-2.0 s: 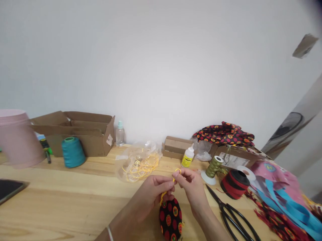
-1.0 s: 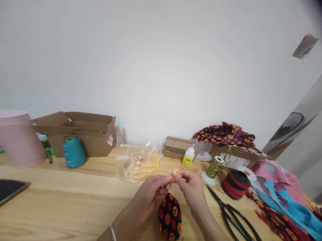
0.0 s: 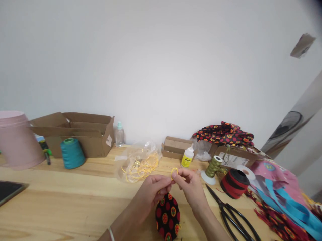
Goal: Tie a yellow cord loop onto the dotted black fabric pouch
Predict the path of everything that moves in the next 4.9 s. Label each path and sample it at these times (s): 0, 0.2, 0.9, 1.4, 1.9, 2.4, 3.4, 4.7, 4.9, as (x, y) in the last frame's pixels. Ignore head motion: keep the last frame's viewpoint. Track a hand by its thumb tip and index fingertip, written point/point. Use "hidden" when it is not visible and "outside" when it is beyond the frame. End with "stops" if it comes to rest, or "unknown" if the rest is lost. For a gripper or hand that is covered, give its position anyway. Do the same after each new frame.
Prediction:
dotted black fabric pouch: (168, 216) (166, 217) (163, 222) (162, 220) (161, 219) (167, 221) (169, 221) (162, 229) (164, 226)
yellow cord loop: (173, 176) (172, 178) (174, 179) (170, 181) (176, 181) (180, 190) (179, 193) (177, 204) (180, 200)
left hand: (172, 178)/(168, 192) (172, 177)/(168, 192) (173, 179)/(171, 194) (170, 177)/(172, 191) (173, 182)/(172, 195) (174, 191)/(181, 201) (179, 189)/(174, 206) (175, 207)/(174, 222) (177, 202)/(179, 221)
right hand: (173, 171)/(174, 180) (174, 171)/(175, 177) (174, 174)/(176, 185) (177, 169)/(175, 177) (180, 169)/(184, 183) (182, 186)/(193, 196) (182, 189)/(192, 204) (175, 196)/(184, 212) (178, 192)/(188, 209)

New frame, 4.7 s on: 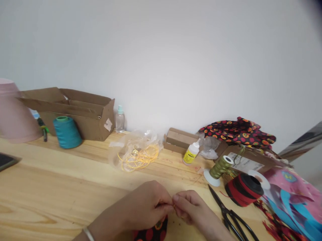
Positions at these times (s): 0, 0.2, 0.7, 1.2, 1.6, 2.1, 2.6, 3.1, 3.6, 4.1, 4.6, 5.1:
dotted black fabric pouch: (153, 232) (155, 230) (155, 225) (154, 227) (157, 228) (159, 225) (159, 225) (160, 225) (160, 225) (158, 222) (157, 228) (158, 227)
yellow cord loop: (174, 205) (177, 202) (177, 199) (174, 199) (176, 198) (178, 195) (179, 196) (179, 196) (178, 194) (178, 186) (175, 191) (178, 195)
left hand: (170, 208)/(167, 225) (174, 204)/(173, 227) (176, 198)/(172, 216) (172, 198)/(176, 211) (178, 198)/(181, 213) (179, 195)/(184, 211) (177, 195)/(179, 210) (180, 195)/(187, 209) (176, 193)/(185, 204) (175, 184)/(178, 197) (175, 187)/(174, 203) (174, 194)/(171, 210)
right hand: (172, 196)/(180, 215) (176, 193)/(186, 213) (179, 188)/(186, 208) (180, 195)/(180, 210) (182, 193)/(187, 206) (186, 190)/(188, 206) (184, 191)/(189, 208) (184, 190)/(190, 207) (184, 189)/(187, 204) (184, 183)/(180, 176) (179, 189)/(177, 193) (180, 197)/(175, 198)

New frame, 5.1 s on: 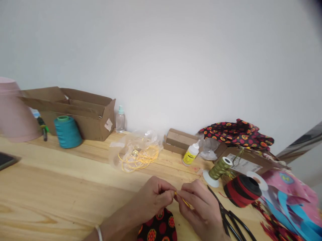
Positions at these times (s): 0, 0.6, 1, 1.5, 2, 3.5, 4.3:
dotted black fabric pouch: (158, 228) (159, 227) (158, 225) (159, 224) (161, 227) (163, 226) (167, 224)
yellow cord loop: (178, 195) (177, 191) (177, 193) (179, 185) (179, 187) (183, 189) (184, 191)
left hand: (174, 195)/(171, 211) (176, 194)/(181, 207) (176, 192)/(178, 207) (177, 185)/(180, 200) (176, 187)/(177, 195) (180, 195)/(186, 197) (180, 200)/(179, 179)
right hand: (180, 198)/(175, 198) (181, 193)/(177, 192) (182, 192)/(177, 194) (181, 186)/(176, 186) (178, 188)/(176, 188) (189, 182)/(185, 182) (184, 185)/(191, 194)

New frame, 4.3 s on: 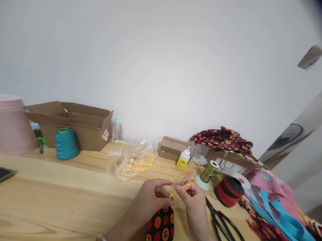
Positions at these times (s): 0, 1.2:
dotted black fabric pouch: (161, 224) (172, 226)
yellow cord loop: (176, 193) (157, 180)
left hand: (173, 201)/(172, 183) (161, 181)/(161, 169)
right hand: (176, 187)/(183, 195) (174, 218)/(162, 210)

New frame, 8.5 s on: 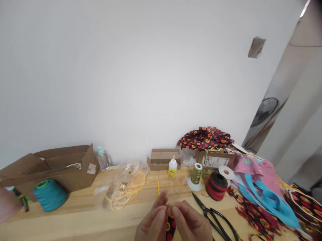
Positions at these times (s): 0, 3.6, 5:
dotted black fabric pouch: (170, 226) (163, 223) (163, 223)
left hand: (161, 208)/(160, 202) (150, 199)/(151, 210) (115, 224)/(119, 218)
right hand: (174, 208)/(167, 211) (183, 179)/(181, 176) (192, 176)/(200, 168)

